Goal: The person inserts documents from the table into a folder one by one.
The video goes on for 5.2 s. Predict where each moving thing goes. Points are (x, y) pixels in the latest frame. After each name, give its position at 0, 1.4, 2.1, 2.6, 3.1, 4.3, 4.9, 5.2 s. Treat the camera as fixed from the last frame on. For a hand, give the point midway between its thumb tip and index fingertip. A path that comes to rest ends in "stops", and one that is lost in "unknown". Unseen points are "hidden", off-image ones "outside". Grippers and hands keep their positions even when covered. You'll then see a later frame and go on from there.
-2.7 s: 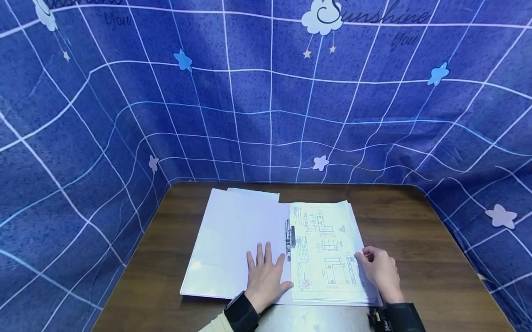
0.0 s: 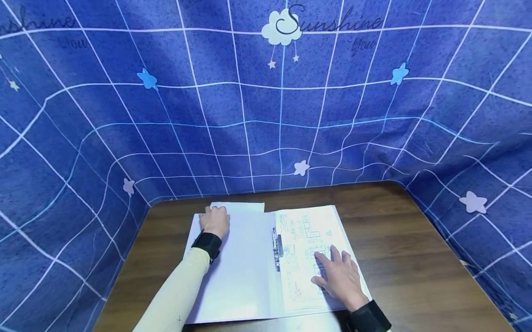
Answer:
sheet with printed text: (241, 207) (241, 207) (241, 207) (238, 208) (237, 209) (230, 180) (236, 176) (255, 188)
left hand: (221, 215) (214, 210) (211, 208) (207, 209) (204, 211) (194, 156) (193, 153) (207, 162)
right hand: (309, 266) (308, 267) (308, 268) (308, 268) (308, 269) (308, 269) (309, 267) (315, 245)

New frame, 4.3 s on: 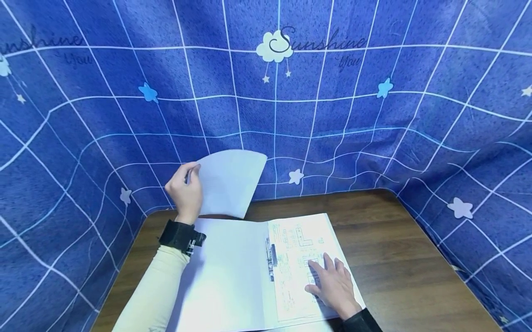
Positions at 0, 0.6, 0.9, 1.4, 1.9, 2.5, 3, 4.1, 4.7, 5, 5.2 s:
sheet with printed text: (227, 185) (232, 181) (251, 192) (280, 236) (287, 243) (315, 249) (330, 252) (307, 257) stops
left hand: (192, 164) (191, 161) (205, 170) (236, 196) (242, 203) (263, 253) (265, 295) stops
right hand: (303, 275) (304, 274) (309, 251) (316, 235) (318, 242) (342, 247) (357, 252) (331, 254) (334, 255) (322, 251) (306, 264)

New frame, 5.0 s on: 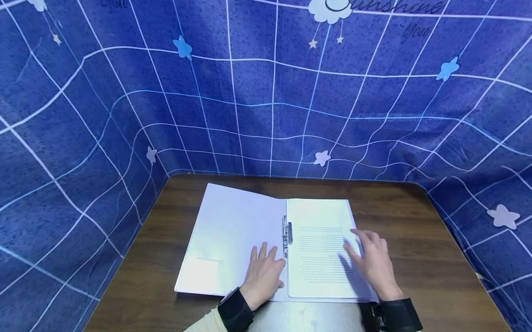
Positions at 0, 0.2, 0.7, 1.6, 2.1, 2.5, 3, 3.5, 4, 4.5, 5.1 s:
left hand: (278, 275) (278, 275) (278, 274) (279, 224) (282, 218) (283, 217) (284, 232) (283, 243) (285, 254) stops
right hand: (343, 239) (325, 250) (321, 259) stops

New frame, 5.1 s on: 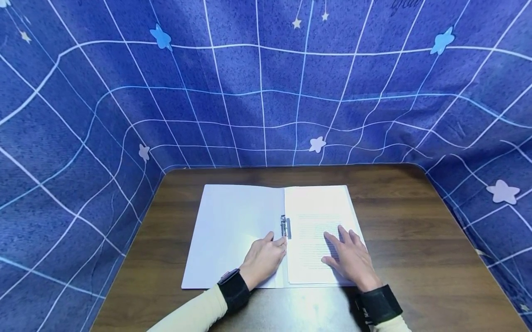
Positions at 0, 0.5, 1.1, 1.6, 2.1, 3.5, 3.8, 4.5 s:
white clip folder: (279, 233) (279, 233) (279, 233) (279, 233) (279, 236) (325, 229) (327, 233) (320, 237)
left hand: (280, 246) (281, 247) (278, 248) (205, 218) (201, 213) (318, 218) (319, 226) (309, 241)

